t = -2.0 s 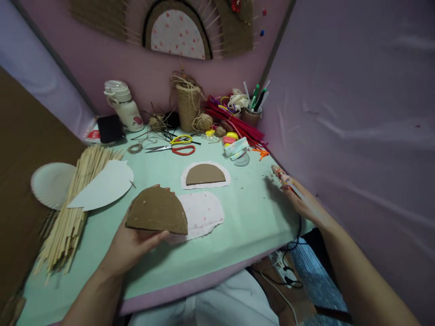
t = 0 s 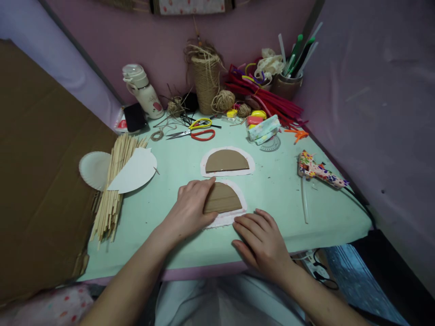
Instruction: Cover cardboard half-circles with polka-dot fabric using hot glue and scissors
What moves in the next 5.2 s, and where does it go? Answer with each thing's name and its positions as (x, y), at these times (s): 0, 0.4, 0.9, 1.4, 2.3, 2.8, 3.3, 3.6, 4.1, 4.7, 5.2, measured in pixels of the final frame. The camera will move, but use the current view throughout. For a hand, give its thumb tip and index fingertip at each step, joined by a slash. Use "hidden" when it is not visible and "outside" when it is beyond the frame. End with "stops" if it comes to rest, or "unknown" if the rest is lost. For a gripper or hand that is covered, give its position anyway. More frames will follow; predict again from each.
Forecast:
brown cardboard half-circle: (219, 198) (220, 199) (219, 197) (219, 202) (225, 213) (227, 217) (168, 215) (109, 213) (121, 211) (210, 203) (227, 213)
white polka-dot fabric piece: (222, 216) (222, 216) (222, 216) (224, 219) (225, 223) (229, 212) (218, 216) (218, 214) (219, 215) (232, 228) (232, 228)
left hand: (214, 210)/(218, 181) (213, 211)/(218, 181) (214, 209)/(215, 179) (213, 215)/(219, 190) (215, 223)/(220, 206) (216, 226)/(223, 209) unknown
right hand: (236, 238)/(231, 226) (236, 238)/(231, 227) (237, 239)/(232, 229) (227, 174)/(223, 176) (227, 186)/(229, 192) (230, 183)/(233, 190) (232, 185)/(232, 193) (231, 182)/(227, 182) (198, 189)/(199, 193) (228, 265)/(223, 243) (216, 281)/(218, 246)

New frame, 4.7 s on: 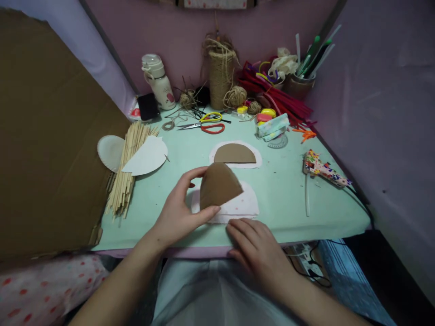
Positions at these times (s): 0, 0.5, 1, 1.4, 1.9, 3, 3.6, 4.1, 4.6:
brown cardboard half-circle: (220, 187) (233, 201) (233, 200) (233, 200) (233, 201) (229, 200) (231, 199) (231, 198) (231, 203)
white polka-dot fabric piece: (231, 204) (231, 204) (231, 204) (231, 204) (231, 204) (228, 213) (230, 215) (232, 212) (226, 205)
left hand: (215, 205)/(207, 171) (227, 210)/(235, 191) (227, 210)/(234, 189) (228, 210)/(234, 189) (228, 212)/(234, 189) (222, 178)/(222, 183) (227, 195)/(230, 187) (235, 209)/(239, 203) (240, 209)/(244, 197)
right hand: (233, 246)/(228, 227) (219, 260)/(223, 230) (222, 259)/(224, 232) (223, 260)/(224, 233) (220, 263)/(224, 233) (221, 261)/(223, 234) (225, 260)/(225, 236) (256, 188)/(250, 186) (237, 178)/(237, 184)

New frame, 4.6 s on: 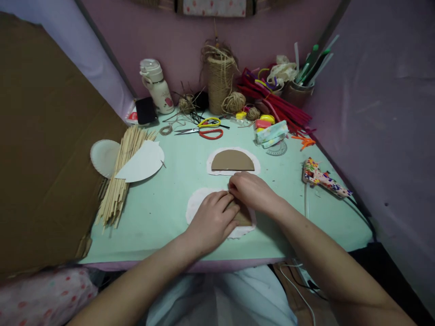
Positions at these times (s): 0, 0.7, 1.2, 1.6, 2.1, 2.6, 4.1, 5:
brown cardboard half-circle: (228, 212) (227, 212) (227, 212) (226, 210) (224, 211) (221, 192) (228, 209) (221, 203)
white polka-dot fabric piece: (223, 214) (222, 214) (222, 213) (226, 222) (224, 222) (218, 196) (225, 214) (219, 213)
left hand: (238, 219)/(242, 206) (237, 225)/(239, 210) (244, 228)/(243, 211) (223, 211)/(226, 197) (201, 193)/(200, 196) (178, 171)/(193, 177) (228, 203)/(229, 186) (301, 264)/(329, 307)
right hand: (235, 186)/(235, 192) (234, 184)/(234, 188) (224, 186)/(226, 191) (234, 184)/(232, 182) (246, 196)/(247, 201) (243, 171)/(248, 176) (233, 202)/(226, 185) unknown

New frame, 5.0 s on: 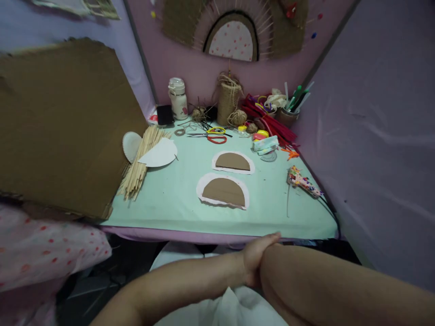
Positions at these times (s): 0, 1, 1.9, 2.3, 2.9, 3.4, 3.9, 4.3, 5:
brown cardboard half-circle: (224, 191) (224, 191) (223, 192) (218, 160) (222, 147) (213, 158) (209, 154) (216, 159) (219, 166)
white polka-dot fabric piece: (223, 197) (223, 197) (222, 198) (209, 166) (219, 149) (212, 161) (209, 157) (216, 160) (219, 168)

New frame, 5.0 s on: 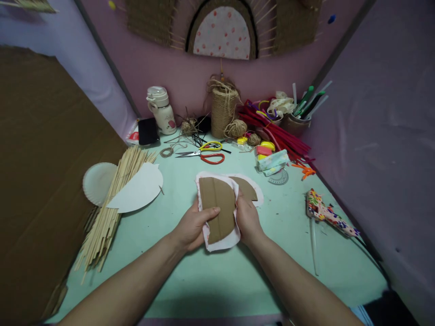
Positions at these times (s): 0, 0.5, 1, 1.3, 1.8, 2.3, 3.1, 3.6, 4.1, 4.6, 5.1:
brown cardboard half-circle: (217, 208) (221, 212) (215, 215) (213, 211) (198, 202) (188, 199) (173, 196) (170, 200) stops
white polka-dot fabric piece: (218, 212) (221, 216) (216, 219) (215, 214) (199, 204) (189, 200) (176, 198) (173, 200) stops
red and yellow handled scissors: (203, 153) (203, 153) (203, 153) (203, 153) (203, 153) (199, 153) (211, 178) (227, 209) (227, 209) (229, 209) (232, 209)
left hand: (222, 209)/(217, 192) (222, 215)/(221, 192) (221, 212)/(218, 187) (216, 215)/(219, 189) (200, 200)/(201, 178) (187, 190)/(192, 170) (170, 191)/(182, 170) (164, 198)/(178, 172) (167, 200)/(181, 173) (167, 200)/(182, 176) (164, 201)/(181, 178)
right hand: (235, 185)/(224, 191) (232, 187)/(224, 186) (219, 204)/(209, 185) (227, 198)/(234, 169) (236, 177)/(232, 176) (205, 158)/(206, 151) unknown

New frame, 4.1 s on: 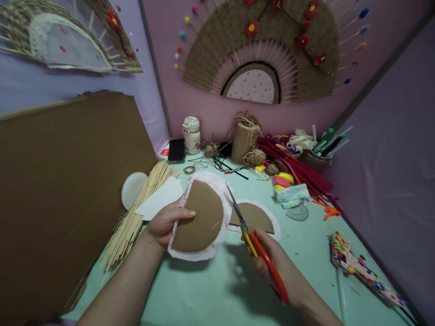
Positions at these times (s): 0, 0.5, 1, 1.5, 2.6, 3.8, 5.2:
brown cardboard half-circle: (199, 216) (199, 216) (198, 217) (195, 219) (197, 226) (201, 231) (201, 235)
white polka-dot fabric piece: (201, 217) (201, 217) (200, 218) (198, 219) (199, 227) (203, 231) (203, 234)
red and yellow handled scissors: (249, 235) (250, 235) (253, 236) (256, 238) (256, 243) (258, 242) (262, 243)
left hand: (195, 215)/(206, 192) (194, 215)/(206, 194) (192, 215)/(206, 196) (188, 218)/(203, 199) (189, 226)/(205, 209) (191, 232)/(209, 205) (192, 236)/(212, 217)
right hand: (247, 259)/(249, 248) (245, 261)/(251, 252) (248, 255)/(257, 254) (256, 258)/(263, 256) (265, 272)/(262, 257) (272, 287)/(260, 254) (272, 269)/(269, 261)

